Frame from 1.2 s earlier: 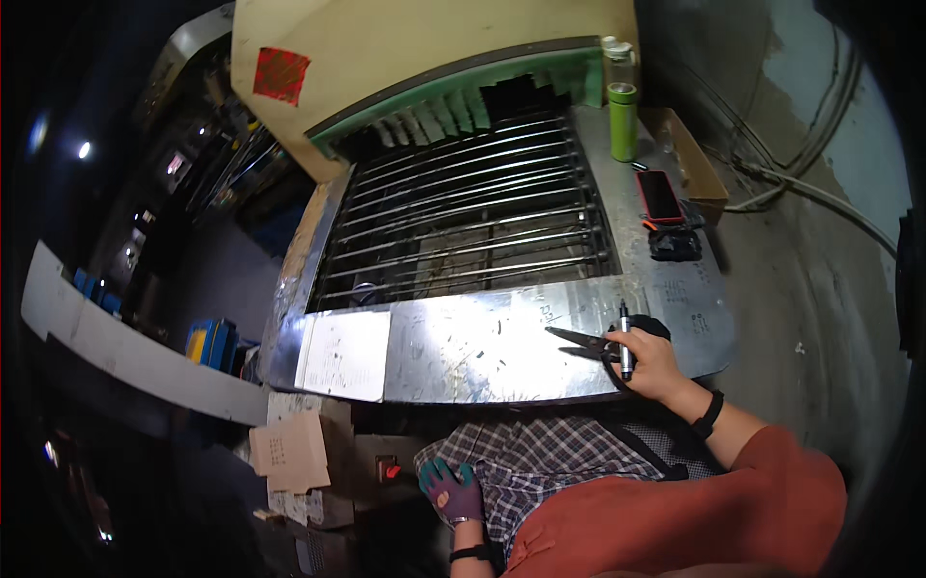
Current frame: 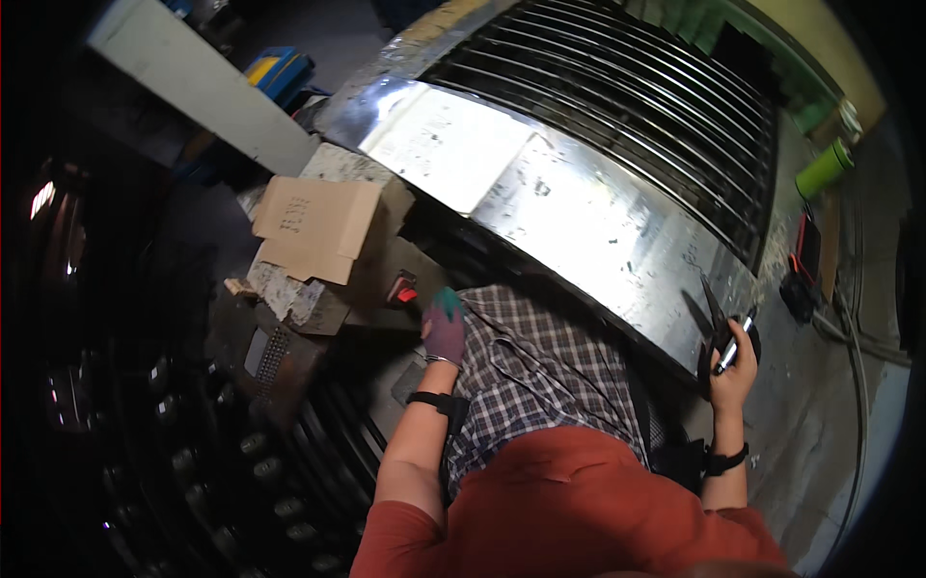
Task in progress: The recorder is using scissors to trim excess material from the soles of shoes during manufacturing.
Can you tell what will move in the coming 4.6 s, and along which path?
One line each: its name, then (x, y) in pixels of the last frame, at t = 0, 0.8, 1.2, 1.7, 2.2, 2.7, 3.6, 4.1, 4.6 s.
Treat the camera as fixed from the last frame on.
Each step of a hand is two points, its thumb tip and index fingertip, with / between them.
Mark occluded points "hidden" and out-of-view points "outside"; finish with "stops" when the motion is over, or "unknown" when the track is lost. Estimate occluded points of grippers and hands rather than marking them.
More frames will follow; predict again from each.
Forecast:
black scissors: (718, 327) (722, 337) (723, 337) (724, 343) (714, 320) (701, 302) (540, 219) (562, 243) (551, 246)
black and silver marker pen: (734, 344) (742, 345) (742, 346) (745, 349) (735, 335) (721, 319) (566, 213) (594, 239) (581, 241)
brown cardboard piece with writing: (314, 225) (314, 225) (340, 225) (335, 225) (331, 219) (327, 216) (317, 212) stops
left hand: (456, 304)/(445, 293) (399, 313)/(387, 287) (332, 227)/(295, 216) (338, 235)/(309, 209) (335, 228)/(301, 203) (333, 227)/(310, 206) (334, 228)/(309, 205) (312, 224)/(295, 212) (312, 226)/(292, 214)
right hand: (717, 347)/(732, 322) (725, 350)/(741, 324) (722, 352)/(741, 327) (725, 357)/(743, 333) (720, 346)/(731, 315) (706, 331)/(718, 297) (574, 247)/(553, 211) (580, 265)/(581, 233) (572, 269)/(568, 236)

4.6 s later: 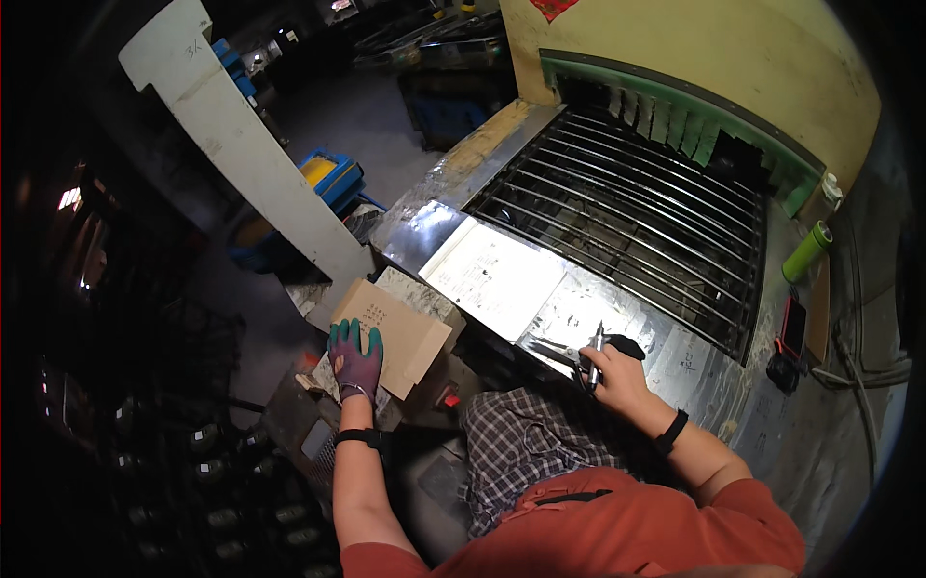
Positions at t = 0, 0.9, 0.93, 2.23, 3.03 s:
black scissors: (573, 360) (532, 267) (529, 270) (591, 340) (658, 369)
black and silver marker pen: (596, 355) (543, 266) (542, 268) (614, 334) (678, 375)
right hand: (589, 377)/(586, 352) (548, 281)/(541, 265) (545, 287)/(537, 270) (615, 359)/(602, 334) (668, 391)/(670, 363)

